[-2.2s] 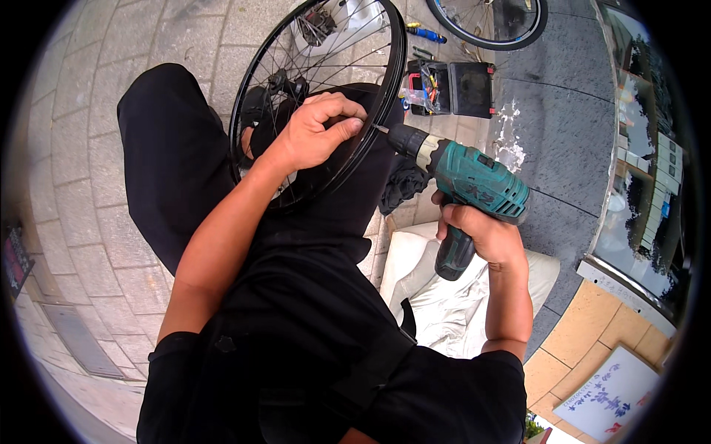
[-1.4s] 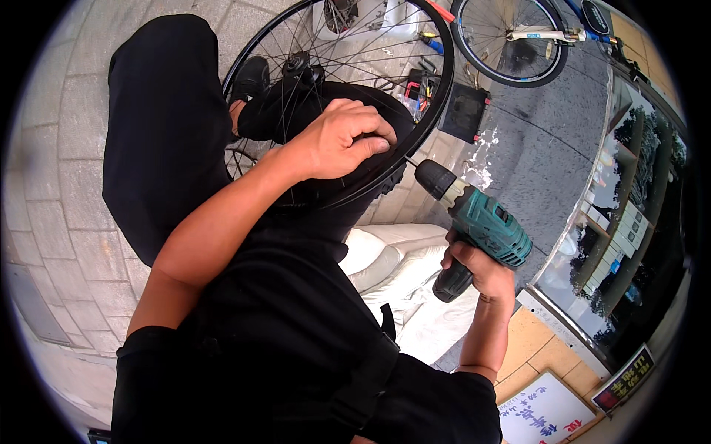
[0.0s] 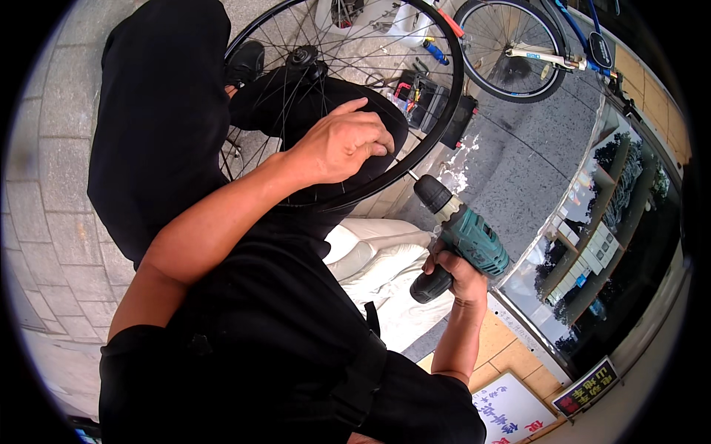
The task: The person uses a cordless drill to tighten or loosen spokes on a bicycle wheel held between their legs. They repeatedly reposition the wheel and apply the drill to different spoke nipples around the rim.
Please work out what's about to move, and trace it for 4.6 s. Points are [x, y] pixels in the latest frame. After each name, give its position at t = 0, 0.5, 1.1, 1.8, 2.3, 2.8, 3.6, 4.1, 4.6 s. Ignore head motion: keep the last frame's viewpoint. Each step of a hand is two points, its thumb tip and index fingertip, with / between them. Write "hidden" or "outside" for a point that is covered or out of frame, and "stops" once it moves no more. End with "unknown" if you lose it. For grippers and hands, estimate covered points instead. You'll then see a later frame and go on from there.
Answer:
teal cordless drill: [467, 238] [466, 238] [459, 233] [475, 197] [463, 206] [458, 208] [465, 229] [472, 230] [472, 232]
left hand: [376, 148]/[382, 151] [377, 149]/[383, 151] [378, 145]/[385, 145] [355, 105]/[364, 105] [349, 99]/[357, 98] [358, 111]/[365, 111] [377, 154]/[384, 151] stops
right hand: [443, 257]/[440, 236] [443, 257]/[440, 239] [433, 252]/[431, 226] [444, 219]/[446, 196] [434, 233]/[432, 207] [431, 235]/[429, 210] [442, 249]/[441, 224] [448, 252]/[448, 228] [449, 253]/[448, 231]

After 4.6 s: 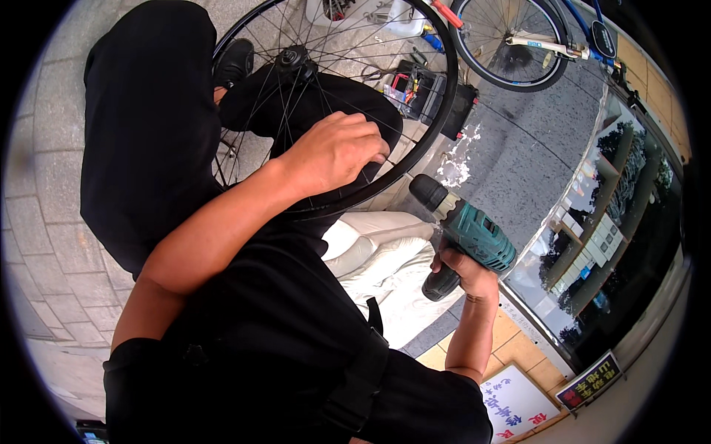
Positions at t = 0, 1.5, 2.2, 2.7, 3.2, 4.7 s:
black spoked bicycle wheel without tire: [324, 85] [329, 91] [310, 86] [318, 89] [322, 91] [315, 79]
teal cordless drill: [470, 233] [463, 220] [465, 214] [450, 211] [435, 222] [466, 228]
left hand: [373, 158]/[378, 155] [357, 158]/[364, 154] [341, 98]/[347, 96] [343, 103]/[344, 106] [346, 108]/[344, 109] [369, 134]/[372, 135]
right hand: [445, 255]/[444, 232] [438, 241]/[436, 214] [439, 242]/[437, 220] [425, 239]/[423, 222] [441, 237]/[451, 211] [455, 237]/[466, 215]

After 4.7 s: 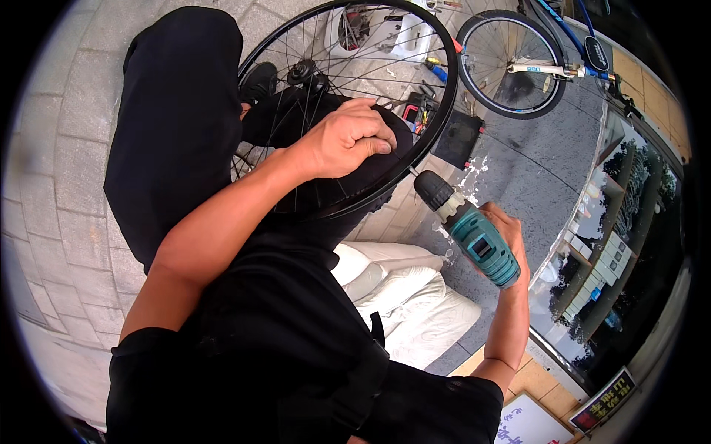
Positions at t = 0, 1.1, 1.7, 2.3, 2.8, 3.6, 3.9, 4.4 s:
black spoked bicycle wheel without tire: [336, 95] [336, 91] [333, 92] [337, 94] [332, 88] [306, 86] [297, 97] [301, 97]
teal cordless drill: [474, 236] [474, 241] [473, 241] [468, 237] [465, 201] [487, 162] [466, 183] [440, 189]
left hand: [382, 146]/[385, 147] [384, 148]/[389, 149] [385, 148]/[389, 148] [382, 144]/[387, 146] [358, 139]/[365, 133] [314, 80]/[327, 77] [316, 88]/[330, 79] [310, 84]/[327, 76]
right hand: [464, 246]/[473, 223] [462, 255]/[473, 232] [461, 254]/[471, 231] [457, 247]/[467, 226] [464, 219]/[475, 200] [477, 189]/[496, 169] [445, 197]/[451, 185] [420, 199]/[424, 192]

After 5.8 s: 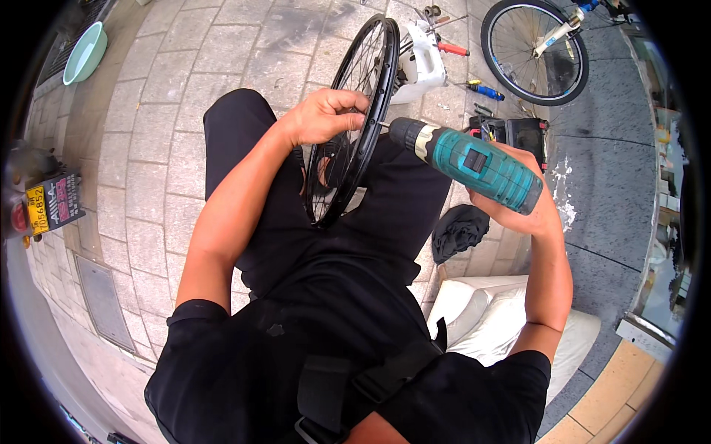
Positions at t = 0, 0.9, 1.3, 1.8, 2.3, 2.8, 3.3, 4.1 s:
black spoked bicycle wheel without tire: [349, 120] [357, 122] [375, 122] [385, 130] stops
teal cordless drill: [473, 164] [478, 161] [513, 158] [535, 201] [540, 199] stops
left hand: [365, 123]/[374, 118] [380, 125]/[384, 121] [428, 136]/[432, 132] [444, 160]/[449, 151] stops
right hand: [475, 191]/[476, 170] [477, 194]/[476, 177] [509, 191]/[501, 175] [520, 224]/[516, 212] stops

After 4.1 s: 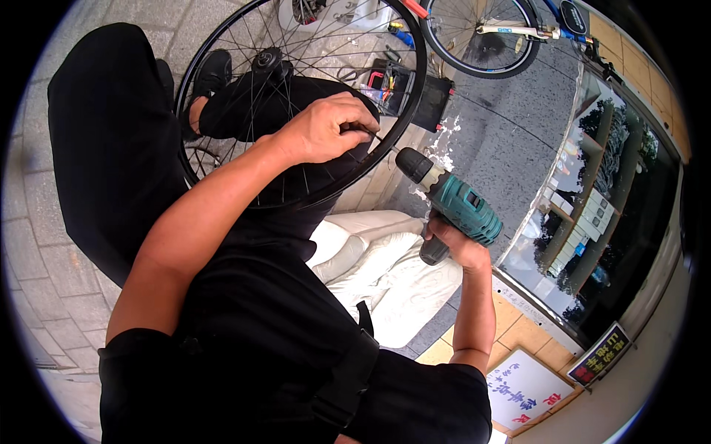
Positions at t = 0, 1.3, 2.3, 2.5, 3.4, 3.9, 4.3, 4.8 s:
black spoked bicycle wheel without tire: [291, 80] [274, 81] [278, 85] [280, 85] [287, 90] [291, 92] [283, 88] [281, 79]
teal cordless drill: [455, 205] [484, 169] [451, 177] [451, 176] [463, 203] [459, 208] [463, 207] [471, 206]
left hand: [363, 136]/[372, 128] [316, 85]/[328, 76] [319, 98]/[329, 94] [320, 99]/[330, 95] [337, 120]/[344, 116] [343, 129]/[348, 122] [340, 134]/[344, 125] [343, 132]/[346, 130]
right hand: [433, 224]/[432, 216] [455, 194]/[454, 173] [428, 206]/[423, 188] [428, 206]/[422, 188] [442, 224]/[429, 215] [434, 236]/[425, 216] [438, 237]/[431, 215] [450, 236]/[442, 222]

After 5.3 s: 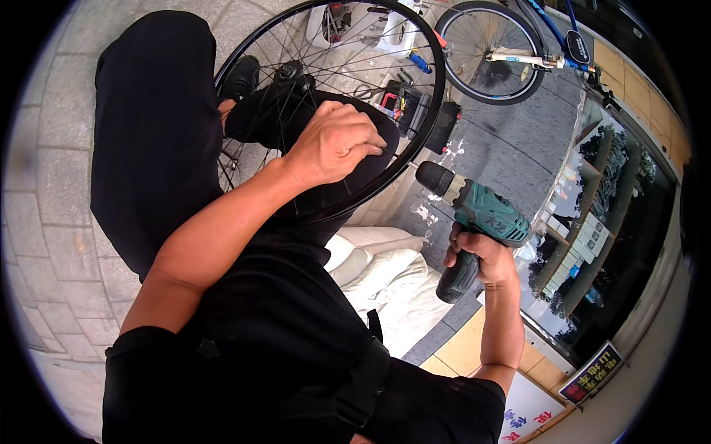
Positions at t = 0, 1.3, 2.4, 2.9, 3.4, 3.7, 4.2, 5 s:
teal cordless drill: [480, 216] [477, 198] [442, 210] [440, 227] [456, 233] stops
left hand: [373, 148]/[375, 148] [362, 147]/[368, 139] [354, 125]/[362, 121] [357, 128]/[362, 126] [371, 156]/[373, 154] [373, 158]/[375, 159] stops
right hand: [464, 241]/[457, 229] [454, 220]/[449, 196] [430, 233]/[433, 210] [465, 219]/[462, 199] [463, 226]/[463, 203] [455, 226]/[456, 209] [454, 230]/[455, 213] [452, 233]/[453, 215]

